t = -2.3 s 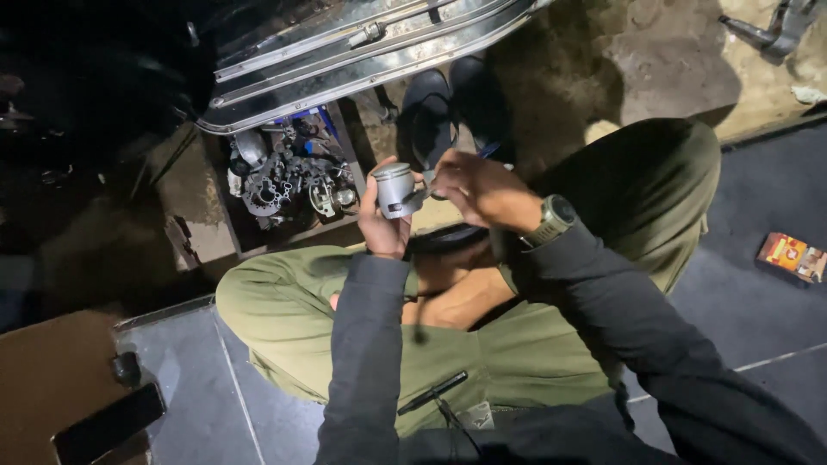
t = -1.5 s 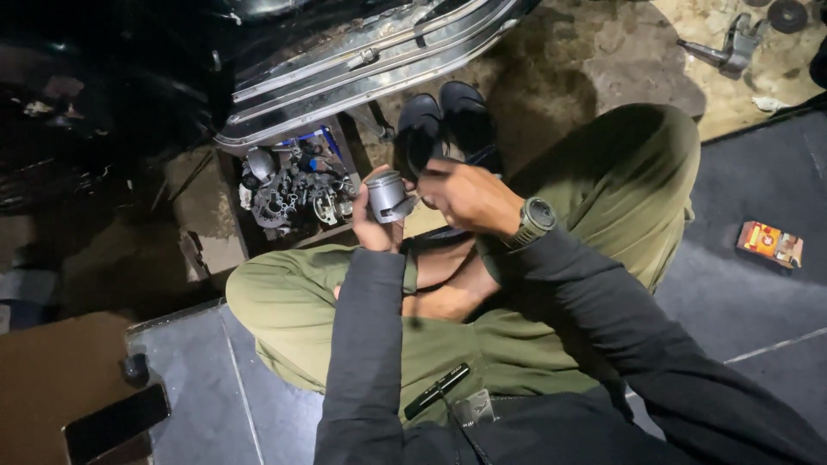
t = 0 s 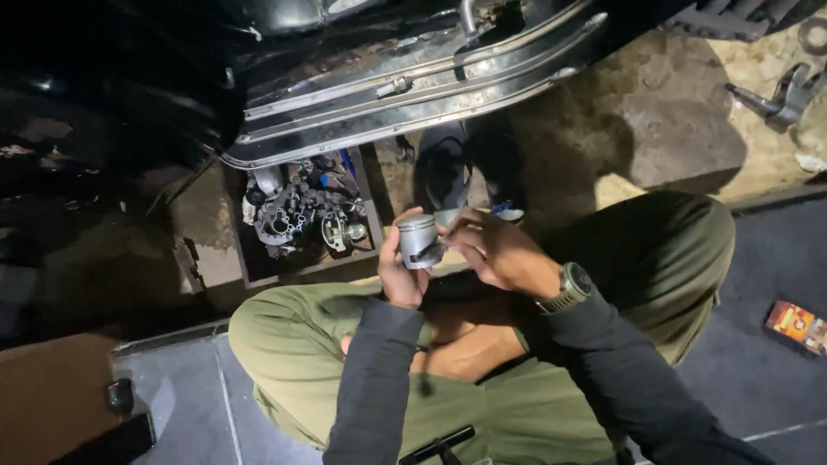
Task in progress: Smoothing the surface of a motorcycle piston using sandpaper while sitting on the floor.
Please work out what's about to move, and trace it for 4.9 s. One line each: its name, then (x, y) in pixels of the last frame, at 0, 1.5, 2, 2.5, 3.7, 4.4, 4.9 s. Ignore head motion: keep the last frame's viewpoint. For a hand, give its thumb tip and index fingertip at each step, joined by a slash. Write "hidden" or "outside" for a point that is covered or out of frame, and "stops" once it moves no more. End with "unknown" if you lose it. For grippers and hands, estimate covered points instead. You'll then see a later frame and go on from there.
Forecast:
silver motorcycle piston: (419, 240) (426, 247) (427, 247) (428, 248) stops
left hand: (390, 228)/(413, 206) (398, 235)/(419, 214) (399, 237)/(420, 215) (401, 237)/(420, 214) (405, 234)/(424, 213) (397, 229)/(426, 215) (402, 233)/(431, 216)

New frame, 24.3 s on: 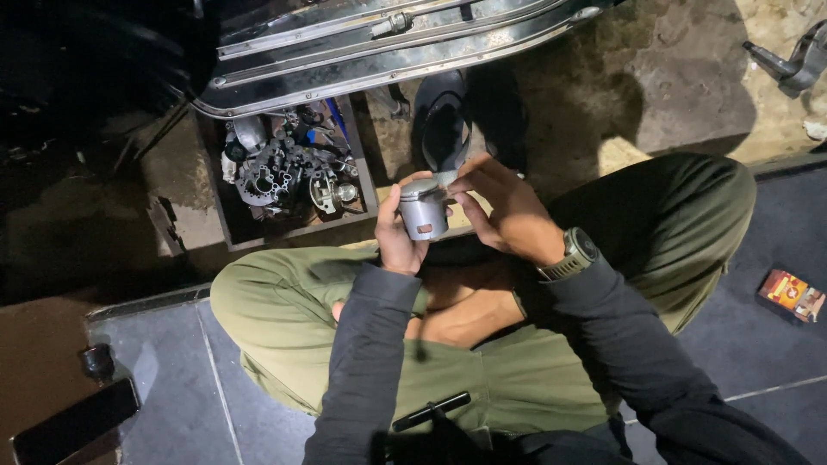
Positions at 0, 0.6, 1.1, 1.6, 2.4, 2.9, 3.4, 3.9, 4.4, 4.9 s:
sandpaper strip on a blue-handled tool: (445, 181) (441, 183) (445, 182) (411, 211) (442, 188) (451, 183) (448, 185) stops
right hand: (459, 199)/(453, 192) (450, 207)/(444, 200) (460, 198)/(454, 193) (434, 212)/(437, 209) (450, 202)/(448, 201) (465, 193)/(461, 192) (455, 203)/(451, 201) (454, 210)/(448, 206) (466, 198)/(462, 191) (455, 209)/(448, 206)

